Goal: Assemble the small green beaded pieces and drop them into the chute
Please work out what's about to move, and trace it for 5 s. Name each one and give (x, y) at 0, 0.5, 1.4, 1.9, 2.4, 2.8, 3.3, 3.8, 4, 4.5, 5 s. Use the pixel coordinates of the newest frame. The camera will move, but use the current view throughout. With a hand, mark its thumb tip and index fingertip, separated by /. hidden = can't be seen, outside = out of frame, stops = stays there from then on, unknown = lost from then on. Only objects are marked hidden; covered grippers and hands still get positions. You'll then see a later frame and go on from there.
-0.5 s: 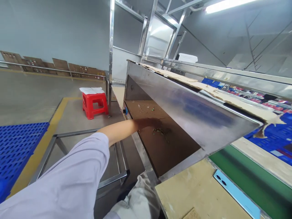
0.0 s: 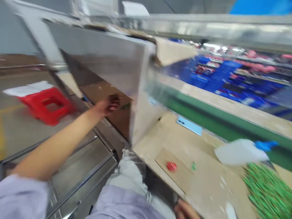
bunch of green beaded pieces: hidden hidden (130, 165) (147, 177) (162, 187) (163, 185) (163, 173) (163, 170) (164, 167) (162, 170) (166, 172)
tiny green part: hidden hidden hidden hidden hidden hidden (183, 166) (179, 166) (180, 166) (179, 168) (180, 174)

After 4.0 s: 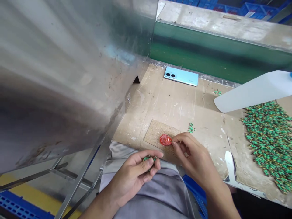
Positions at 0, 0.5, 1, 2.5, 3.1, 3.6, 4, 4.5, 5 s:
bunch of green beaded pieces: (150, 159) (147, 166) (154, 166) (153, 168) (153, 169) (153, 171) (152, 174) (153, 177) (152, 179)
tiny green part: (172, 141) (171, 143) (173, 157) (168, 166) (168, 169) (167, 173) (168, 177) (170, 174) (168, 177)
left hand: (157, 159)/(161, 156) (155, 156)/(157, 159) (160, 155)/(161, 158) (167, 166)/(166, 166) (168, 168)/(167, 171) (166, 171)/(166, 173) (166, 174)/(167, 179) (167, 176)/(170, 171) (167, 179)/(172, 180)
right hand: (174, 143)/(172, 145) (174, 146)/(173, 147) (176, 159)/(175, 163) (169, 163)/(169, 172) (169, 168)/(169, 175) (167, 174)/(169, 179) (169, 178)/(169, 184) (174, 179)/(172, 179) (174, 181)/(170, 181)

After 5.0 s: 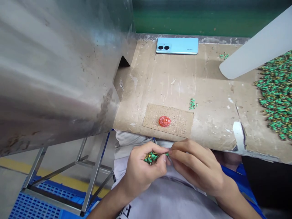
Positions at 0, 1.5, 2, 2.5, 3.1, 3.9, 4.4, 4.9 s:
bunch of green beaded pieces: (151, 158) (151, 154) (156, 151) (142, 150) (141, 146) (140, 145) (142, 145) (144, 146)
tiny green part: hidden hidden hidden hidden (170, 121) (169, 122) (170, 122) (191, 126)
left hand: (166, 156)/(171, 157) (155, 135)/(161, 145) (157, 143)/(155, 148) (158, 144)/(164, 146) (153, 143)/(159, 140) (153, 146)/(154, 147) (155, 141)/(156, 140) (159, 141)/(160, 141)
right hand: (174, 157)/(169, 157) (197, 106)/(193, 106) (202, 111)/(204, 112) (192, 120)/(194, 120) (173, 121)/(172, 124) (171, 121)/(171, 126) (173, 121)/(172, 125) (194, 128)/(194, 132)

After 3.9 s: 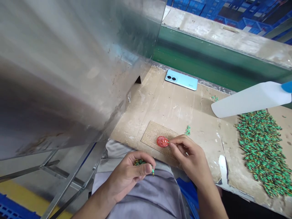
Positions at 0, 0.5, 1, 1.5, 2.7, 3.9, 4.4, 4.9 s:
bunch of green beaded pieces: (140, 162) (140, 162) (142, 164) (143, 165) (145, 176) (144, 179) (144, 184) (144, 189)
tiny green part: (168, 143) (169, 143) (187, 151) (184, 155) (165, 176) (165, 184) (166, 186) (164, 182)
left hand: (154, 166)/(153, 167) (155, 160)/(154, 159) (158, 161)/(158, 161) (159, 164)/(158, 162) (167, 180)/(167, 173) (167, 183)/(165, 189) (169, 191)/(168, 190) (161, 184)/(168, 181)
right hand: (171, 143)/(169, 147) (173, 144)/(171, 147) (190, 154)/(189, 157) (186, 155)/(185, 161) (169, 179)/(168, 183) (167, 182)/(165, 188) (168, 191)/(165, 191) (172, 186)/(165, 187)

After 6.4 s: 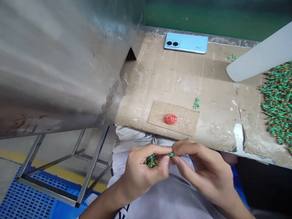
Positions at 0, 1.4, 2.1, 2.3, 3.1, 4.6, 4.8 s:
bunch of green beaded pieces: (151, 161) (155, 154) (151, 159) (150, 159) hidden (147, 193) hidden
tiny green part: (171, 155) hidden (172, 160) (172, 162) (171, 163) hidden hidden
left hand: (166, 156)/(173, 154) (164, 149)/(170, 152) (176, 167)/(169, 164) (176, 170)/(169, 165) (166, 163)/(171, 169) (167, 198)/(161, 209) outside
right hand: (174, 159)/(174, 159) (171, 152)/(172, 153) (173, 163)/(175, 163) (173, 165)/(176, 166) (172, 165)/(175, 171) (169, 207)/(164, 209) outside

